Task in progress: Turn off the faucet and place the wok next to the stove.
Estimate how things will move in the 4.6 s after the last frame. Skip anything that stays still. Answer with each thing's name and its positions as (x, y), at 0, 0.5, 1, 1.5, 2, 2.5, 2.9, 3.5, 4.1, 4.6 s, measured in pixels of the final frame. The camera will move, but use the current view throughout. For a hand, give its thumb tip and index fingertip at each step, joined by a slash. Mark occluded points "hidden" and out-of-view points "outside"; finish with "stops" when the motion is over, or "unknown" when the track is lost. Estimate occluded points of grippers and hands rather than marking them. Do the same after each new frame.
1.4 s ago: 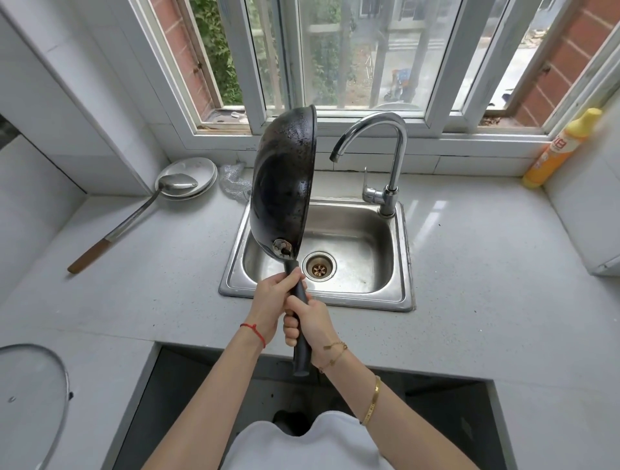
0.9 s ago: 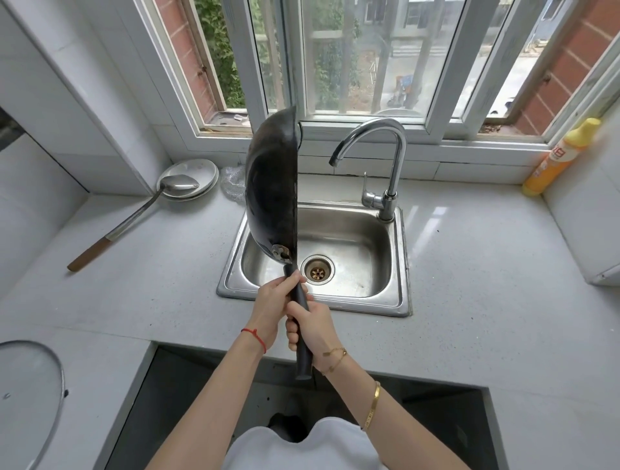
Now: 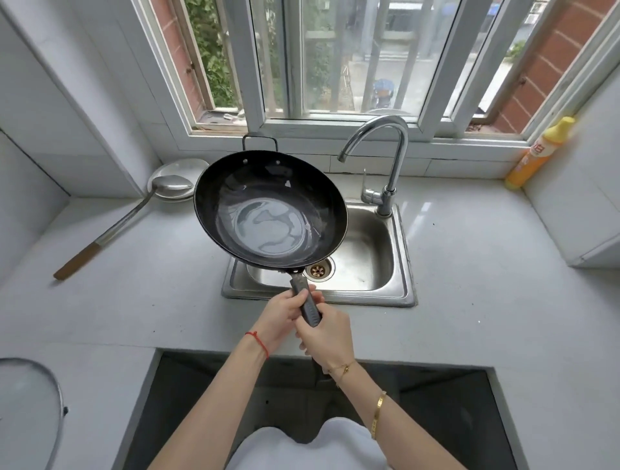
black wok: (271, 211) (266, 239) (301, 289) (422, 403) outside outside hidden hidden hidden hidden
left hand: (307, 293)/(316, 294) (279, 323)/(292, 325) (296, 401)/(310, 405) outside outside outside outside unknown
right hand: (296, 312)/(300, 320) (263, 342)/(263, 345) (271, 418)/(270, 428) outside outside outside outside unknown

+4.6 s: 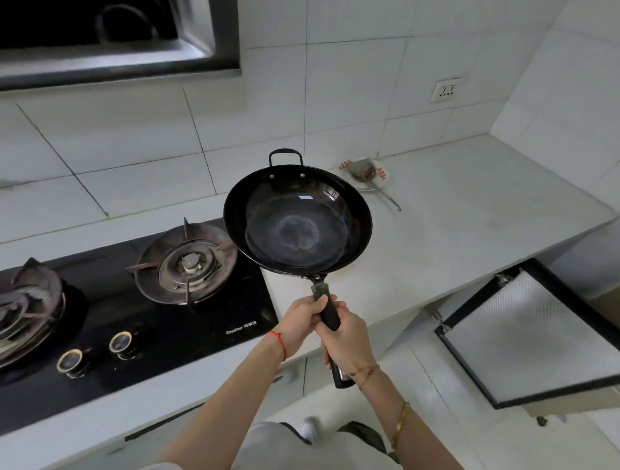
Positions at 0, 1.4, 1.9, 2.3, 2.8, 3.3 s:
black wok: (298, 222) (328, 213) (325, 215) stops
left hand: (327, 299)/(336, 301) (354, 274)/(363, 274) (353, 275)/(361, 275) (353, 277)/(361, 275) (353, 280)/(361, 278) (351, 283)/(353, 288)
right hand: (318, 320)/(321, 313) (354, 289)/(354, 286) (352, 293)/(351, 287) (351, 292)/(352, 287) (350, 300)/(352, 300) (348, 298)/(353, 302)

